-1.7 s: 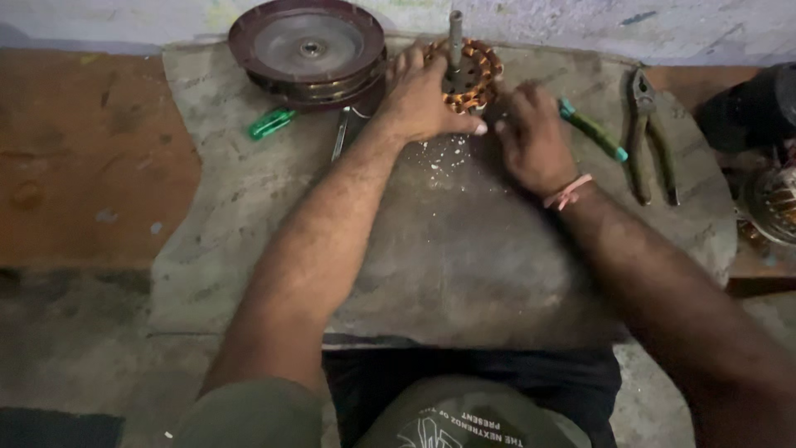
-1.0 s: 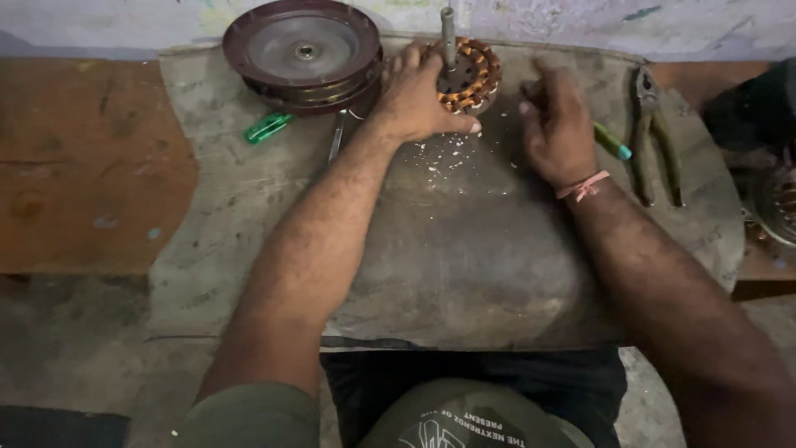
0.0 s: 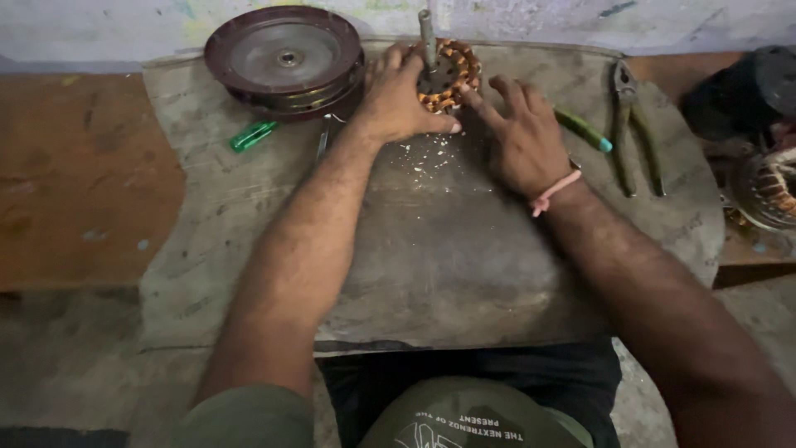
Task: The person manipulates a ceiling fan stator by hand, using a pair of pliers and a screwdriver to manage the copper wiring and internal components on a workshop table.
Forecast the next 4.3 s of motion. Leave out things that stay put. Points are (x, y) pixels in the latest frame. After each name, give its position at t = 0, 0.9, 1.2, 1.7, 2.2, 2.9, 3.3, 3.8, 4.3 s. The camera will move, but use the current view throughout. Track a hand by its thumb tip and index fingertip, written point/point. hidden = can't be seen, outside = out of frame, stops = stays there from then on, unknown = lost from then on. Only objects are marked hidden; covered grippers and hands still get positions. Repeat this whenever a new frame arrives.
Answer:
copper-wound fan stator with shaft: (442, 75) (444, 77) (435, 43) (424, 33) (429, 39) (427, 63) stops
green cutting pliers with teal tip: (566, 123) (534, 91) (515, 109) (496, 111) (498, 110) (504, 112) stops
left hand: (455, 131)/(421, 51) (457, 126)/(424, 36) (453, 100)/outside (445, 81)/outside (447, 92)/outside (450, 121)/(418, 26) (452, 126)/(408, 28) stops
right hand: (500, 139)/(471, 95) (531, 108)/(547, 116) (516, 134)/(508, 128) (518, 148)/(494, 132) (510, 149)/(501, 126) (509, 135)/(525, 140) (508, 147)/(522, 124) (506, 148)/(528, 133) (506, 133)/(521, 131)

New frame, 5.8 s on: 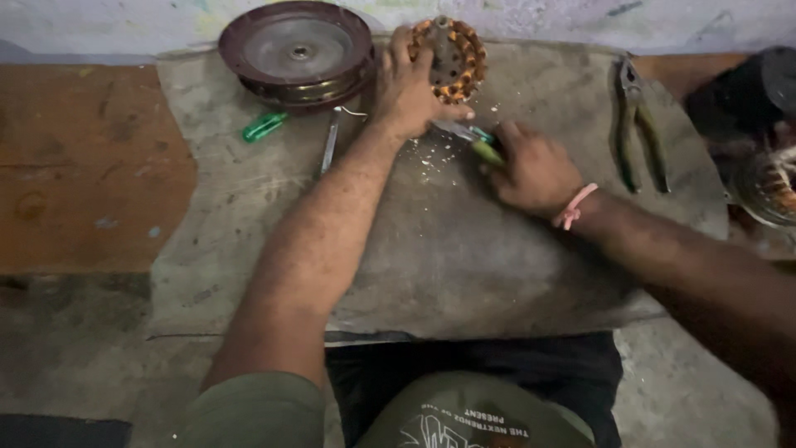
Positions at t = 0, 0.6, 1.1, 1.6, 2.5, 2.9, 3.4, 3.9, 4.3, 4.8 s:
green cutting pliers with teal tip: (485, 144) (554, 102) (576, 116) (576, 116) (576, 116) (576, 116) (576, 116) (576, 116) hidden hidden
left hand: (465, 120)/(425, 32) (463, 118)/(420, 30) (461, 118)/(421, 28) (456, 117)/(421, 31) (463, 114)/(420, 30) (463, 115)/(418, 33) (461, 116)/(419, 32) (460, 119)/(422, 42) (458, 86)/(421, 14) (228, 114)/(194, 77)
right hand: (488, 170)/(501, 140) (528, 96)/(529, 78) (482, 87)/(472, 74) (481, 82)/(484, 66) (488, 112)/(479, 78) (486, 118)/(470, 80) (480, 119)/(468, 80) (488, 122)/(467, 86) (498, 96)/(497, 62) (499, 87)/(503, 60)

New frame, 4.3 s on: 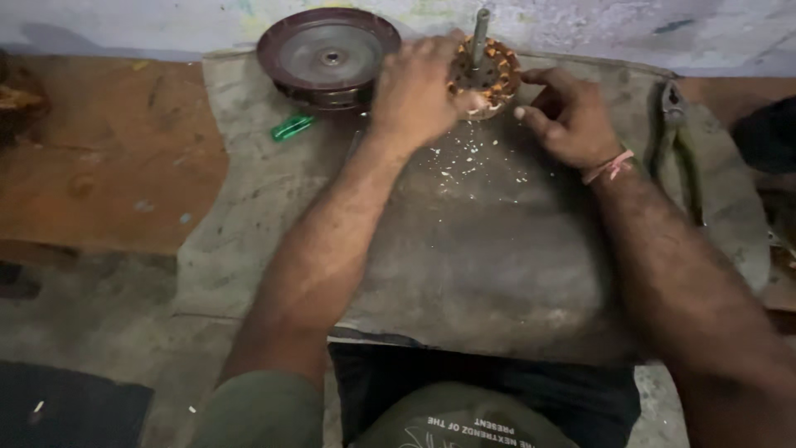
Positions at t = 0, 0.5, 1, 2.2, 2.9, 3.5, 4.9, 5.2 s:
green-handled screwdriver: (303, 122) (303, 122) (280, 148) (561, 116) (563, 110) (550, 115) (641, 112) (633, 121)
left hand: (481, 99)/(449, 28) (261, 114)/(233, 80) (258, 161)/(250, 147) (481, 51)/(455, 36) (479, 53)/(451, 31) (471, 39)/(450, 37) (471, 56)/(456, 31) (474, 59)/(458, 40)
right hand: (521, 111)/(524, 78) (524, 103)/(530, 76) (532, 101)/(539, 76) (557, 118)/(548, 109) (544, 112)/(541, 105) (532, 108)/(534, 100) (615, 96)/(633, 95) (572, 164)/(612, 144)

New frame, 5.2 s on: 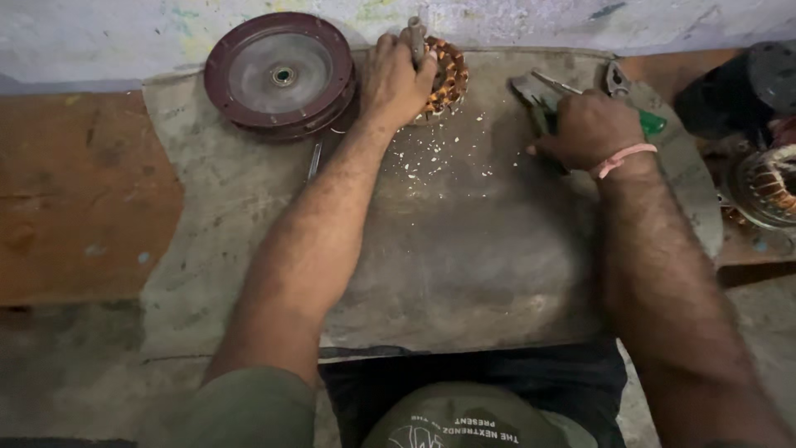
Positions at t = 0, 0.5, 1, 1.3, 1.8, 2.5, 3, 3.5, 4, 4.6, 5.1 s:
green cutting pliers with teal tip: (547, 117) (505, 129) (496, 132) (496, 132) (488, 129) (487, 130) (492, 136) (531, 132) hidden hidden (559, 114)
left hand: (430, 56)/(412, 39) (433, 57)/(411, 32) (433, 58)/(414, 40) (435, 59)/(416, 42) (439, 62)/(418, 58) (438, 63)/(420, 44) stops
right hand: (536, 151)/(571, 128) (503, 163)/(515, 162) (506, 151)/(510, 137) (501, 149)/(506, 134) (491, 140)/(505, 116) (493, 153)/(498, 150) (488, 158)/(510, 140) (531, 150)/(561, 111) (458, 104)/(442, 84) (462, 95)/(456, 81) (473, 76)/(469, 70)

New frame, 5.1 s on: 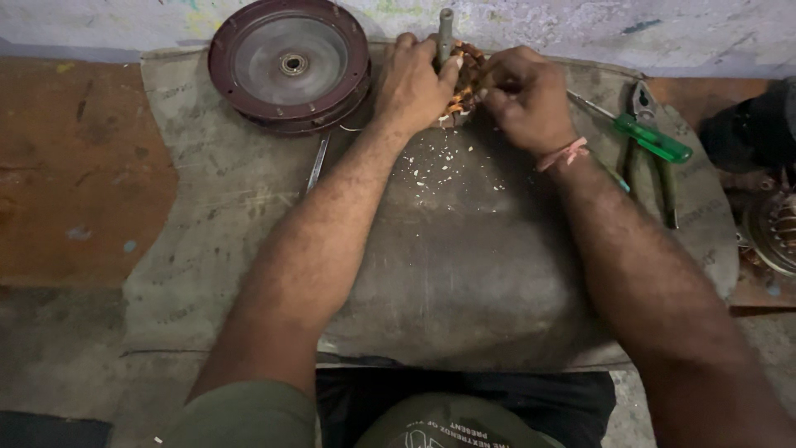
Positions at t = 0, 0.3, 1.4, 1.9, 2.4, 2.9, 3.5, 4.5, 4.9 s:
green cutting pliers with teal tip: (597, 167) (597, 167) (597, 167) (597, 167) (597, 167) (597, 167) (597, 167) (589, 79) (551, 95)
left hand: (455, 62)/(439, 52) (454, 62)/(438, 51) (457, 61)/(435, 51) (453, 61)/(435, 51) (456, 63)/(436, 56) (459, 60)/(436, 58) (461, 61)/(435, 52) (468, 65)/(441, 40) (463, 71)/(427, 27)
right hand: (492, 91)/(488, 84) (505, 119)/(494, 79) (480, 127)/(486, 100) (563, 69)/(568, 82) (482, 123)/(485, 108) (488, 123)/(484, 105) (498, 117)/(505, 98) (585, 58)/(557, 36) (524, 123)/(545, 84)

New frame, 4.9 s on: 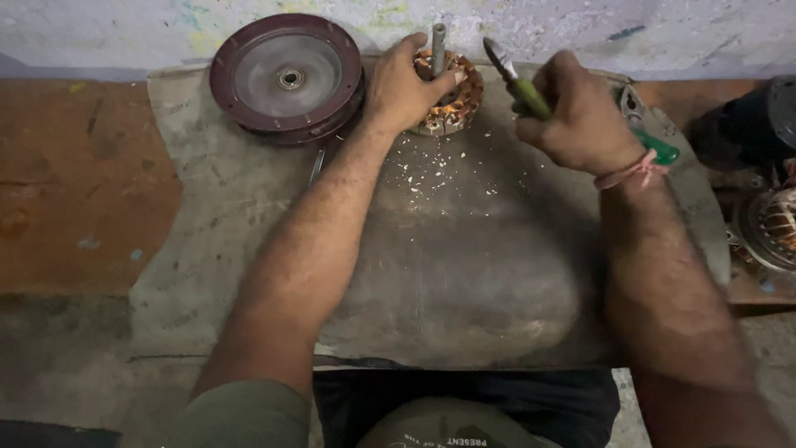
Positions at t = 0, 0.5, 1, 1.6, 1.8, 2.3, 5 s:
copper-wound fan stator with shaft: (444, 92) (445, 72) (427, 53) (430, 56) (432, 58) (438, 48) hidden
green cutting pliers with teal tip: (527, 95) (520, 124) (491, 141) (490, 134) (493, 133) (492, 129) (505, 124)
left hand: (454, 75)/(417, 34) (448, 59)/(410, 14) (436, 36)/(390, 2) (449, 44)/(400, 7) (448, 50)/(400, 3) (467, 56)/outside unknown
right hand: (513, 124)/(532, 85) (529, 134)/(518, 130) (542, 146)/(510, 142) (518, 153)/(515, 149) (516, 158)/(515, 141) (512, 144)/(513, 130) (506, 142)/(509, 112)

